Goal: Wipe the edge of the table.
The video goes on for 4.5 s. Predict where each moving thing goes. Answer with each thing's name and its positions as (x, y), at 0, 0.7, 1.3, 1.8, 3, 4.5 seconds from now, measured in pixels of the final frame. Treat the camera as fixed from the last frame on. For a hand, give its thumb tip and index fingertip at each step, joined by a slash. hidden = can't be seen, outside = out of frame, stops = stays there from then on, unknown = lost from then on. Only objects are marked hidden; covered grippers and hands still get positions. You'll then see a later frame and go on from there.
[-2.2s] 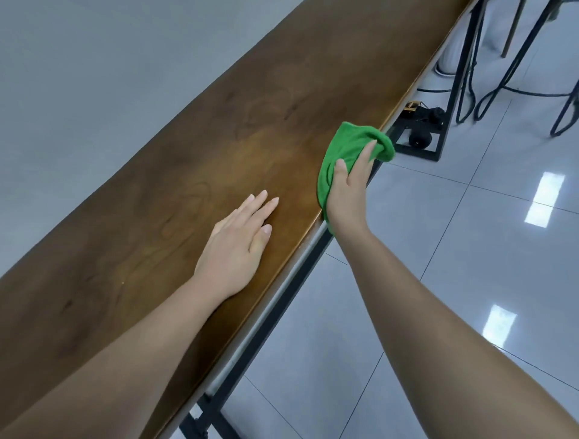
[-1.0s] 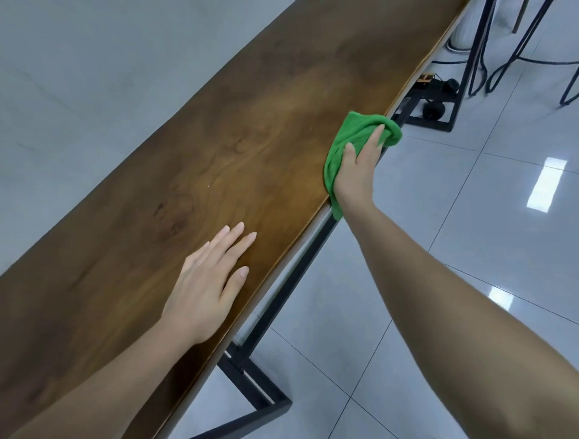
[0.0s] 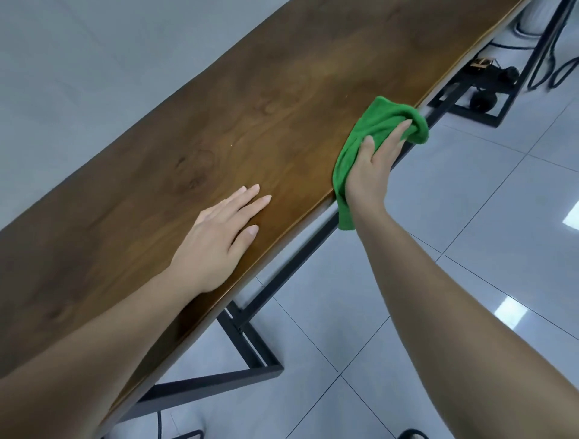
green cleaning cloth: (373, 140) (112, 392) (232, 275) outside (207, 324) outside
left hand: (254, 220)/(266, 195) (93, 376)/(113, 333) (72, 387)/(96, 341) (78, 378)/(102, 341) (68, 386)/(97, 343) outside
right hand: (375, 139)/(411, 123) (96, 405)/(148, 373) (221, 283)/(266, 266) outside (209, 316)/(210, 293) outside

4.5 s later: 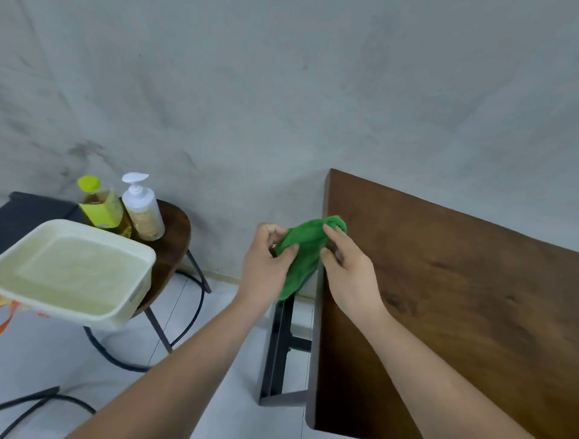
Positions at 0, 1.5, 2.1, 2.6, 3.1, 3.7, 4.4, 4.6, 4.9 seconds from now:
green cleaning cloth: (306, 249) (331, 190) (327, 212) (329, 185) (330, 229) (336, 192) (329, 304) (324, 357) (323, 371)
left hand: (294, 246)/(286, 237) (337, 191)/(339, 179) (328, 206)/(334, 216) (333, 179)/(325, 180) (336, 233)/(337, 220) (341, 193)/(336, 178) (335, 309)/(332, 279) (332, 370)/(328, 336) (327, 382)/(330, 350)
right hand: (326, 251)/(326, 227) (357, 217)/(360, 204) (356, 219)/(358, 207) (355, 218)/(357, 207) (356, 219)/(359, 208) (355, 216)/(357, 206) (350, 260)/(358, 240) (347, 285)/(354, 261) (347, 286)/(355, 260)

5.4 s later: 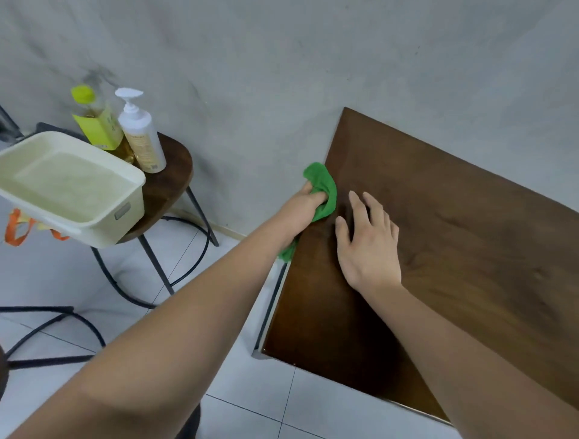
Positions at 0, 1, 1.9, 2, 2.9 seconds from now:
green cleaning cloth: (319, 193) (320, 231) (443, 268) (438, 267) (459, 243)
left hand: (325, 197)/(326, 180) (331, 248)/(326, 216) (445, 239)/(444, 225) (426, 228)/(422, 214) (467, 277)/(445, 257)
right hand: (344, 215)/(356, 191) (338, 229)/(343, 229) (492, 261)/(492, 249) (484, 254)/(482, 246) (481, 267)/(467, 246)

